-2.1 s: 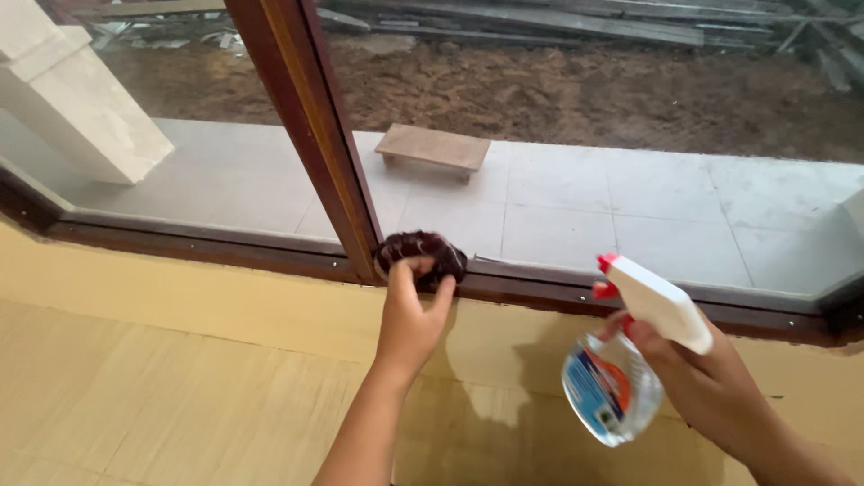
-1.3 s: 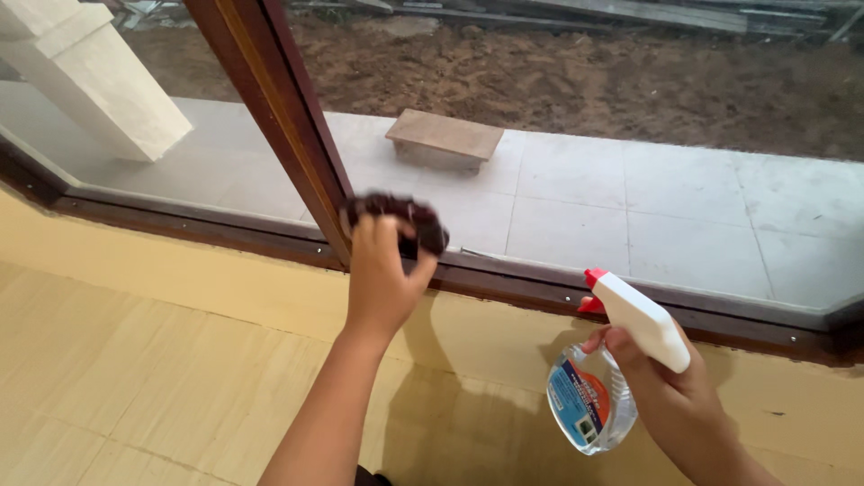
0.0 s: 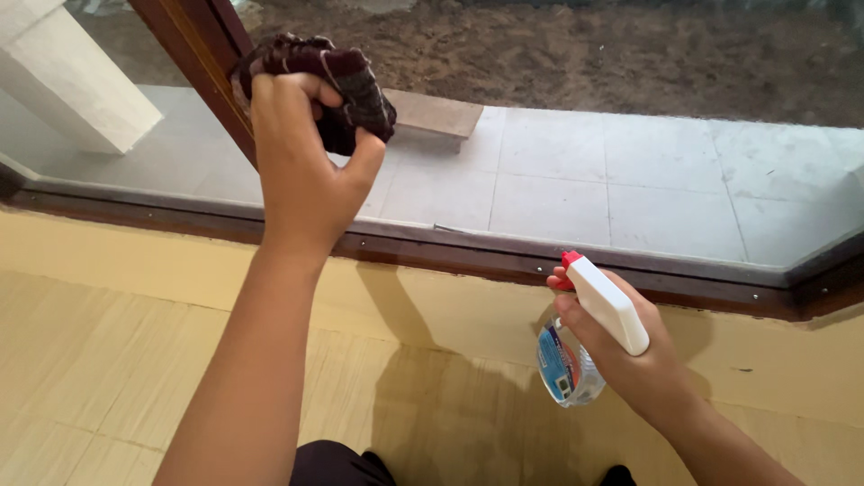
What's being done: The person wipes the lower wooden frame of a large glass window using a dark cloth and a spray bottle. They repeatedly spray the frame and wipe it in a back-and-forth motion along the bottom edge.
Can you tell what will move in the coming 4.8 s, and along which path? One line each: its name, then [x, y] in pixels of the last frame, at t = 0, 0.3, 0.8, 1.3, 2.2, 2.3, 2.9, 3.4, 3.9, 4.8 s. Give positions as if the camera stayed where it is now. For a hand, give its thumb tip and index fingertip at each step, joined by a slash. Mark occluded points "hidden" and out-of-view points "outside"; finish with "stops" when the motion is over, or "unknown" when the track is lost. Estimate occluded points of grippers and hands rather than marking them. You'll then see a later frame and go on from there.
dark maroon cloth: [321, 88] [371, 220] [333, 109] [360, 154] [331, 74] [327, 78] [383, 229] [433, 235] [368, 230] [438, 232]
clear spray bottle with white and red trigger head: [586, 331] [586, 333] [584, 334] [581, 333] [582, 330] [583, 328] [584, 330] [592, 335] [606, 331] [640, 337]
left hand: [365, 133]/[327, 110] [399, 249]/[378, 231] [380, 158]/[344, 135] [396, 188]/[364, 166] [374, 125]/[332, 97] [376, 131]/[331, 101] [411, 253]/[391, 235] [443, 259]/[437, 242] [385, 254]/[371, 241] [464, 264]/[450, 247]
right hand: [566, 304]/[560, 271] [565, 307]/[558, 274] [563, 308]/[557, 274] [564, 309]/[557, 271] [563, 305]/[557, 272] [564, 306]/[558, 272] [563, 305]/[556, 275] [572, 312]/[565, 277] [581, 295]/[577, 277] [623, 299]/[624, 263]

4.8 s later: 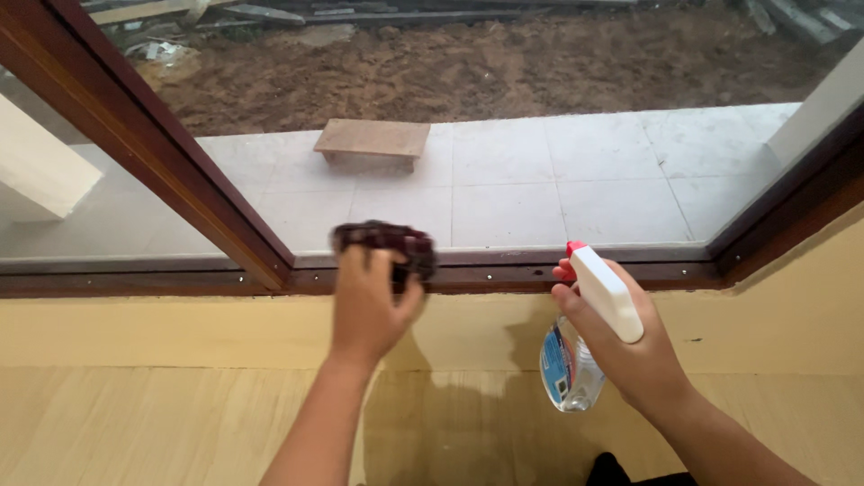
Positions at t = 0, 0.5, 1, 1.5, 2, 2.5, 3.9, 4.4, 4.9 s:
dark maroon cloth: [386, 250] [331, 216] [366, 200] [453, 247] [344, 229] [338, 207] [546, 192] [441, 243] [421, 232]
clear spray bottle with white and red trigger head: [585, 328] [592, 334] [578, 333] [589, 335] [595, 340] [587, 347] [601, 356] [612, 344] [599, 342]
left hand: [416, 278]/[400, 263] [362, 240]/[334, 230] [399, 229]/[368, 216] [471, 277]/[458, 260] [370, 251]/[342, 241] [360, 226]/[328, 207] [542, 220]/[563, 193] [440, 266]/[458, 246] [426, 263]/[425, 232]
right hand: [564, 294]/[562, 259] [570, 302]/[566, 275] [562, 295]/[560, 252] [568, 303]/[561, 270] [561, 306]/[550, 284] [542, 325]/[535, 308] [571, 347]/[549, 316] [582, 322]/[566, 297] [565, 317]/[553, 293]

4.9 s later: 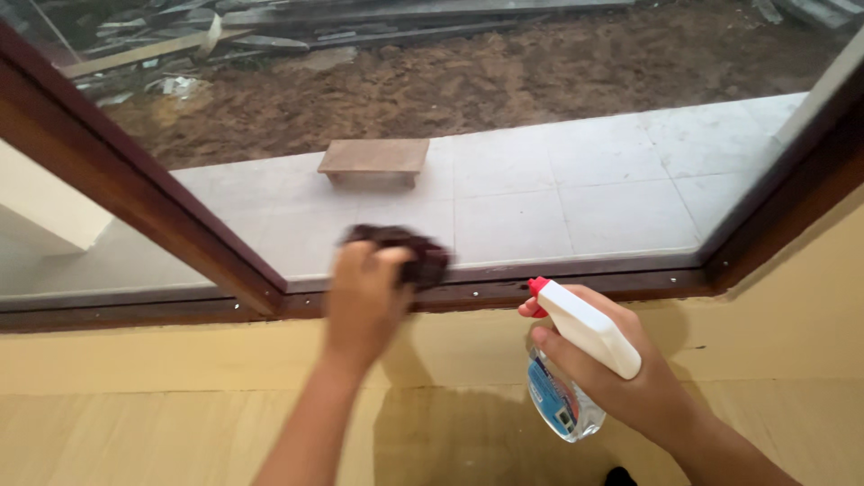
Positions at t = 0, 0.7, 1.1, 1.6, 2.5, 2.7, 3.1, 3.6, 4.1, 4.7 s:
dark maroon cloth: [398, 255] [270, 214] [310, 287] [293, 261] [310, 262] [311, 205] [383, 266] [322, 267] [305, 260] [270, 220]
clear spray bottle with white and red trigger head: [575, 360] [578, 362] [556, 363] [557, 366] [557, 362] [553, 361] [556, 359] [557, 360] [526, 356] [533, 363]
left hand: [406, 285]/[401, 255] [293, 242]/[252, 213] [327, 304]/[297, 283] [313, 281]/[279, 259] [328, 277]/[295, 256] [334, 238]/[298, 207] [386, 288]/[380, 261] [335, 279]/[303, 257] [319, 283]/[289, 256] [312, 257]/[261, 216]
right hand: [540, 336]/[528, 312] [554, 333]/[543, 301] [530, 336]/[519, 305] [530, 342]/[519, 307] [532, 339]/[521, 303] [530, 338]/[521, 302] [532, 334]/[523, 308] [537, 335]/[528, 303] [507, 331]/[501, 294] [509, 334]/[506, 305]

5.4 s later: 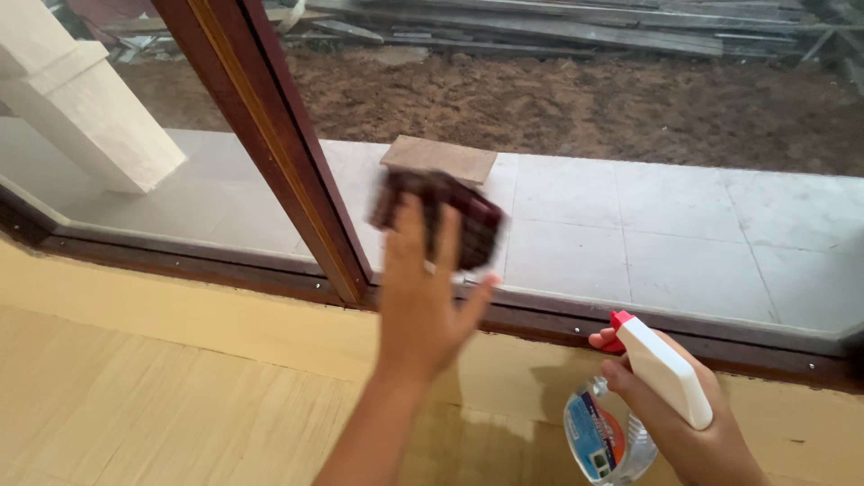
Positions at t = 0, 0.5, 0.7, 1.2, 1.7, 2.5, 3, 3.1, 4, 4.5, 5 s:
dark maroon cloth: [439, 216] [450, 233] [369, 174] [388, 196] [490, 236] [364, 173] [496, 268] [485, 256] [472, 297] [406, 270] [491, 294]
clear spray bottle with white and red trigger head: [628, 400] [627, 394] [626, 397] [626, 394] [631, 395] [633, 393] [631, 387] stops
left hand: [494, 272]/[442, 200] [512, 294]/[457, 218] [453, 229]/[370, 161] [457, 253]/[387, 181] [529, 298]/[500, 223] [434, 224]/[356, 169] [536, 335]/[512, 266] [521, 318]/[501, 250] [545, 365]/[471, 290] [473, 310]/[395, 258] [551, 360]/[492, 279]
right hand: [617, 369]/[611, 329] [613, 360]/[611, 319] [612, 365]/[606, 328] [612, 366]/[602, 337] [619, 365]/[610, 321] [619, 361]/[610, 327] [619, 355]/[614, 310] [620, 357]/[617, 315] [619, 351]/[614, 312] [623, 350]/[617, 311] [620, 350]/[617, 305]

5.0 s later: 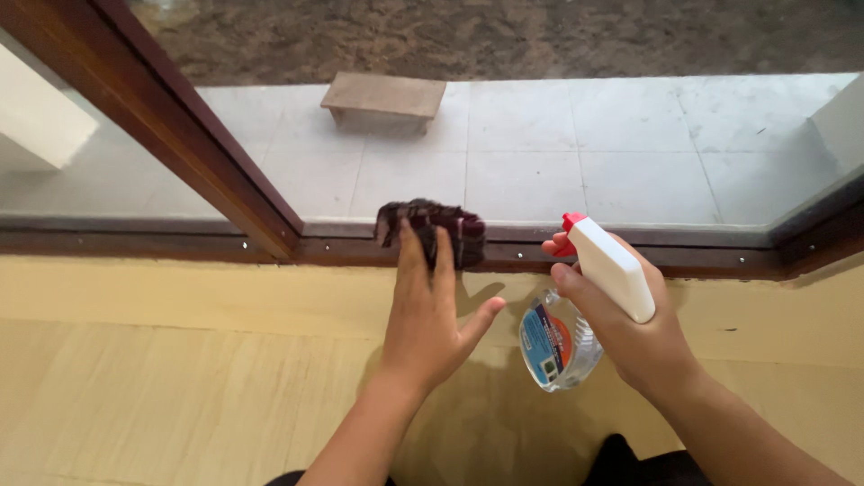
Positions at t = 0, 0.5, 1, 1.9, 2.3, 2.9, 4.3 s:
dark maroon cloth: [432, 234] [296, 193] [471, 235] [424, 235] [405, 230] [391, 232] [375, 132]
left hand: [500, 294]/[431, 217] [378, 230]/[280, 179] [522, 307]/[482, 227] [503, 300]/[422, 224] [474, 283]/[407, 212] [469, 285]/[387, 218] [467, 212]/[385, 122]
right hand: [565, 276]/[562, 230] [568, 274]/[566, 223] [575, 269]/[574, 222] [571, 266]/[566, 232] [577, 265]/[578, 219] [567, 264]/[564, 227] [563, 266]/[562, 223]

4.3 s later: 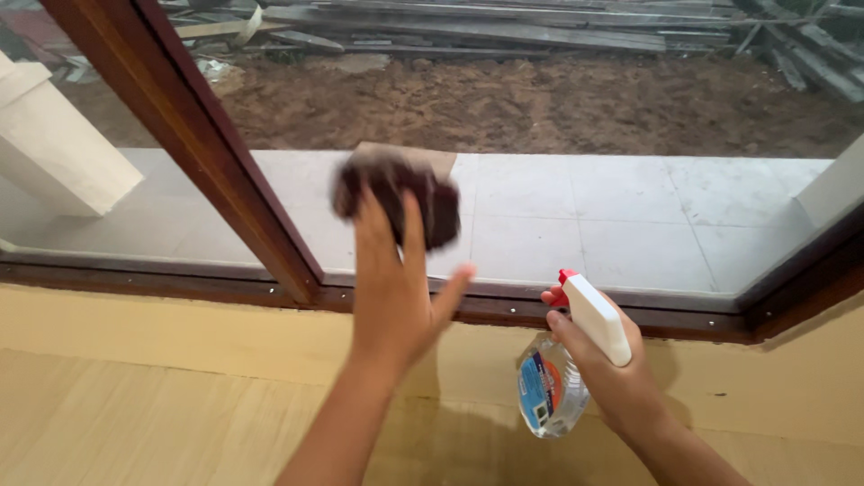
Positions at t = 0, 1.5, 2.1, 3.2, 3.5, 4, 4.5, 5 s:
dark maroon cloth: [397, 201] [557, 218] [505, 162] [351, 272] [401, 280] [392, 274] [317, 250] [375, 258]
clear spray bottle with white and red trigger head: [568, 355] [641, 361] [641, 356] [612, 353] [556, 353] [553, 365] stops
left hand: [472, 269]/[406, 194] [566, 299]/[580, 224] [542, 260]/[535, 171] [427, 320]/[342, 272] [475, 319]/[392, 272] [460, 302]/[386, 264] [340, 262]/[307, 232] [389, 273]/[370, 252]
right hand: [558, 320]/[558, 281] [635, 328]/[638, 285] [634, 320]/[637, 277] [602, 321]/[605, 282] [542, 322]/[545, 281] [544, 329]/[537, 299] [544, 335]/[539, 292] [543, 336]/[537, 302]

